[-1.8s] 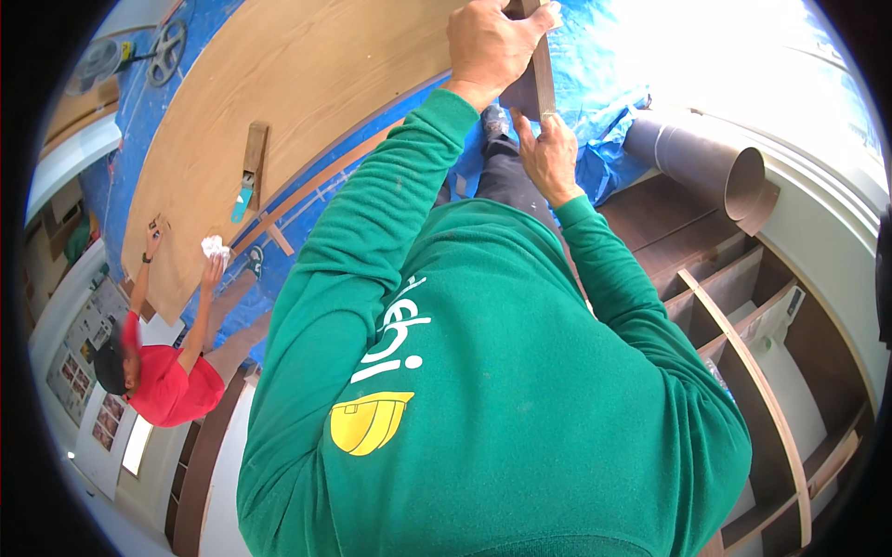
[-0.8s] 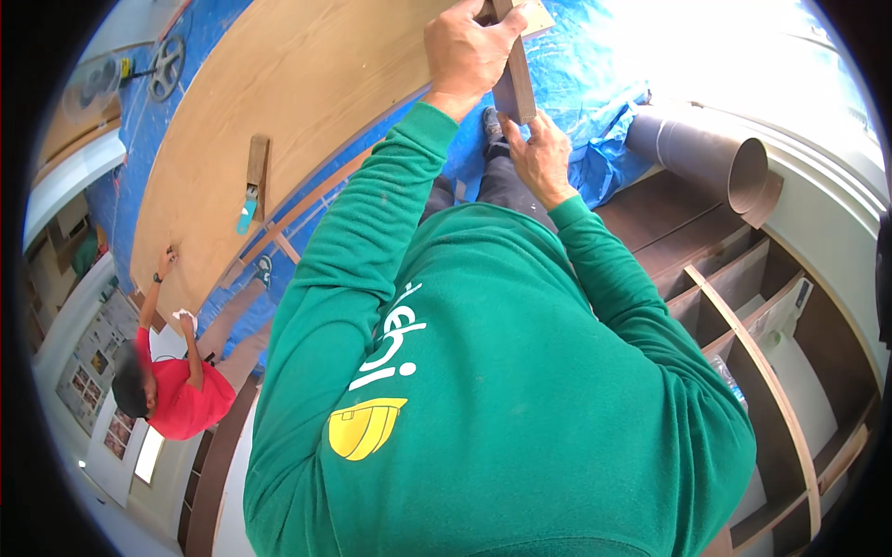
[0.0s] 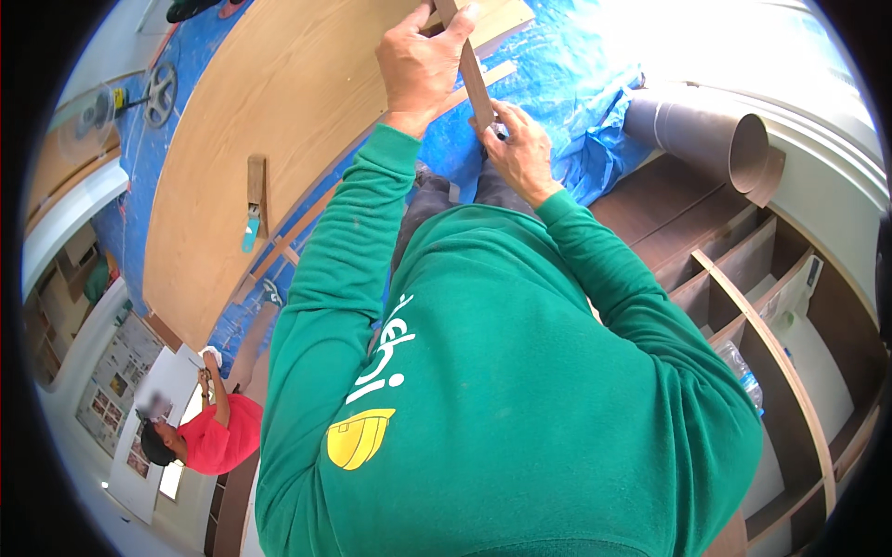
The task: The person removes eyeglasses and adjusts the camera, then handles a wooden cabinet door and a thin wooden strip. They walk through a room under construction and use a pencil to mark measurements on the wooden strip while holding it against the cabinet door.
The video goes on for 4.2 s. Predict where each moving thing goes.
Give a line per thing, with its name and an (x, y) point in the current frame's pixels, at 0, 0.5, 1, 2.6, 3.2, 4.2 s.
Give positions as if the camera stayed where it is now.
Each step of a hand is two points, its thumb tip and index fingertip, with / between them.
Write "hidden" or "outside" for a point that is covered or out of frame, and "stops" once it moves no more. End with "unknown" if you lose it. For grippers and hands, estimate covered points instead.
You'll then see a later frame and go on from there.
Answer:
brown wooden cabinet door with hinges: (467, 58) (463, 59) (470, 54) (438, 53) (432, 56) (407, 91)
left hand: (477, 2)/(472, 4) (476, 11)/(457, 5) (489, 10)/(465, 4) (442, 25)/(418, 33) (410, 32)/(393, 42) (325, 106)/(329, 106)
right hand: (479, 129)/(494, 103) (476, 129)/(493, 104) (484, 131)/(497, 103) (498, 95)/(498, 100) (478, 96)/(478, 105) (476, 111)/(474, 112)

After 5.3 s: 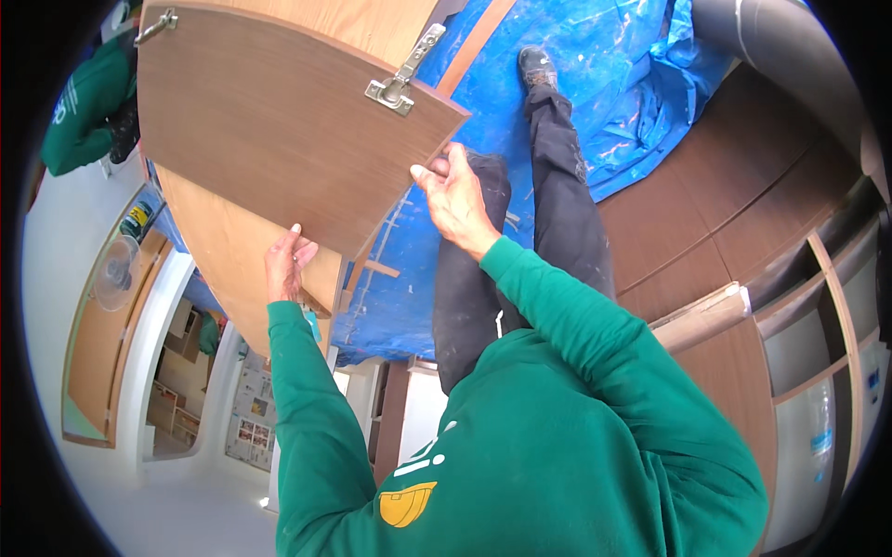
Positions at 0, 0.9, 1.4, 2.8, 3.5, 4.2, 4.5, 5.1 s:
brown wooden cabinet door with hinges: (282, 118) (287, 126) (290, 120) (307, 158) (260, 172) stops
left hand: (295, 226)/(301, 232) (300, 224)/(304, 238) (298, 221)/(303, 234) (323, 227)/(328, 232) (542, 358)/(534, 347) (496, 284)/(519, 269) (506, 275)/(517, 271) (515, 296)/(518, 289)
right hand: (420, 168)/(430, 149) (536, 228)/(542, 200) (548, 224)/(574, 181) (545, 207)/(574, 169) (636, 129)/(649, 124) (573, 169)/(587, 137) (531, 203)/(544, 165) (443, 245)/(447, 213)

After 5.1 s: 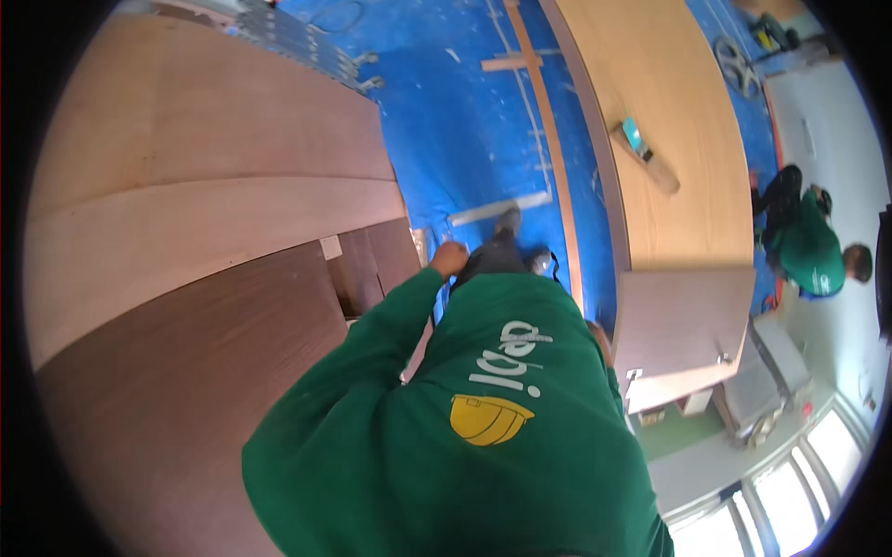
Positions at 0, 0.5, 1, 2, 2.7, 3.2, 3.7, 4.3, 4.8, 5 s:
left hand: (462, 258)/(461, 258) (443, 250)/(445, 237) (417, 175)/(421, 174) (402, 41)/(403, 45) outside outside outside outside outside outside
right hand: (582, 327)/(580, 324) (568, 292)/(569, 296) (580, 201)/(582, 206) outside outside outside outside outside outside unknown

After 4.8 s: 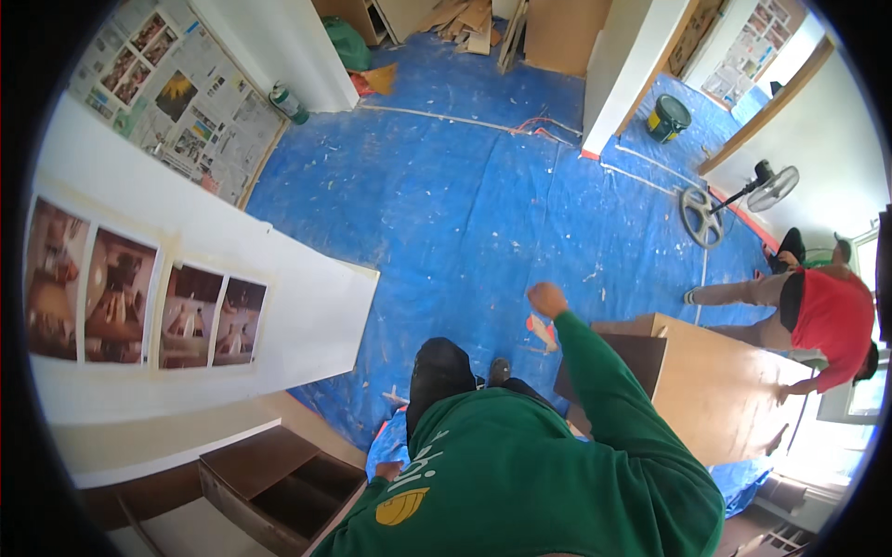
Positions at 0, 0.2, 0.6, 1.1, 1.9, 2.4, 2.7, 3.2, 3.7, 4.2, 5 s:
yellow pencil: hidden hidden hidden hidden hidden hidden outside outside outside outside (443, 31)
left hand: (399, 453)/(402, 459) (405, 423)/(406, 429) (358, 246)/(361, 251) (369, 190)/(372, 194) (361, 78)/(362, 81) (403, 50)/(403, 55) (403, 50)/(402, 54) (421, 18)/(422, 23) (427, 32)/(426, 37) (418, 19)/(417, 23) (430, 26)/(425, 26)
right hand: (528, 294)/(533, 295) (495, 229)/(497, 231) (544, 306)/(547, 312) (512, 159)/(521, 167) (508, 106)/(513, 109) (513, 35)/(519, 37) outside outside outside outside (429, 30)/(440, 34)

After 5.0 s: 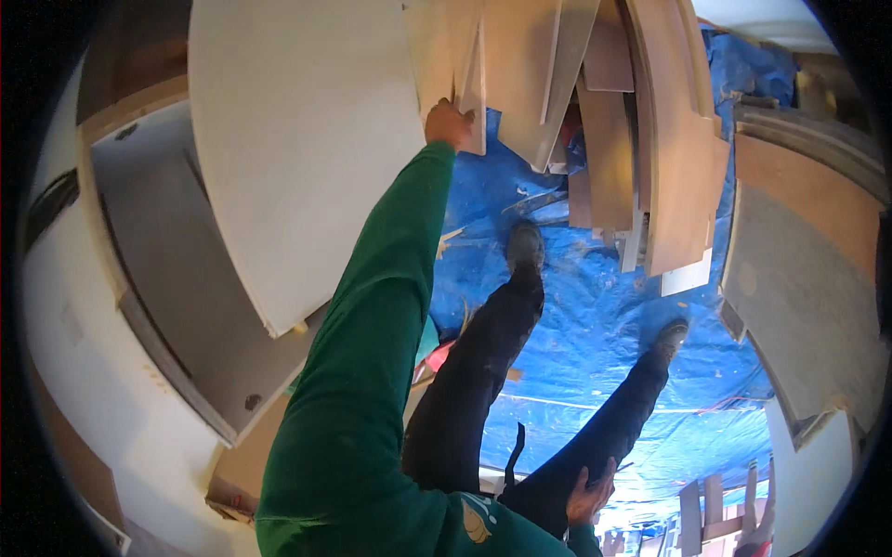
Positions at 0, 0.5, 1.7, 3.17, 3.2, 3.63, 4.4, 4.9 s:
thin wooden strip: (475, 77) (478, 156) outside outside outside outside outside outside
yellow pencil: (620, 468) hidden outside hidden hidden hidden outside outside
left hand: (473, 110)/(449, 110) (481, 268)/(493, 262) outside outside outside outside outside outside
right hand: (584, 472)/(613, 459) (588, 457)/(612, 444) outside outside outside outside outside outside

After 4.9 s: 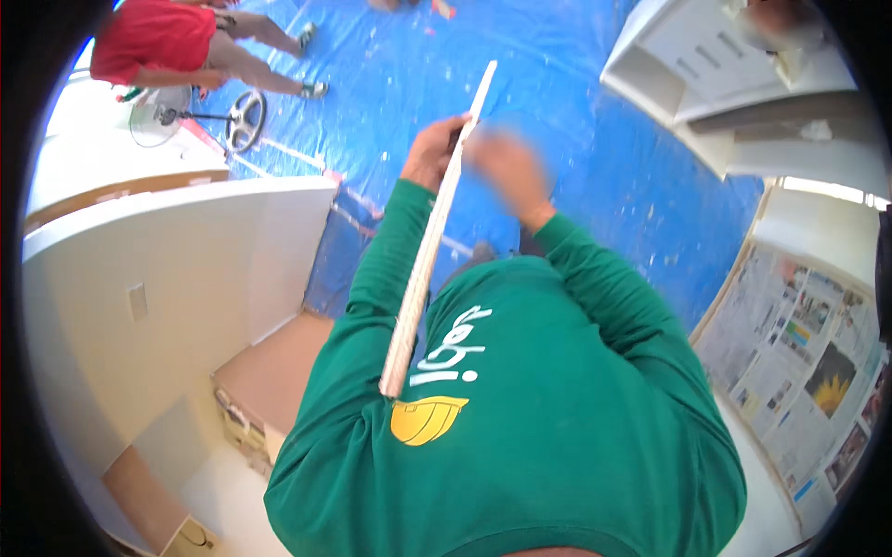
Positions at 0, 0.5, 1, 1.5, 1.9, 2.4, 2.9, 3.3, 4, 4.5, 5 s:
thin wooden strip: (449, 184) (465, 62) outside outside outside outside hidden hidden hidden hidden outside
yellow pencil: (498, 94) (511, 2) outside outside outside outside hidden hidden hidden hidden outside
left hand: (467, 116)/(481, 127) (484, 24)/(493, 29) outside outside outside outside unknown
right hand: (473, 150)/(472, 155) (494, 20)/(498, 26) outside outside outside outside unknown

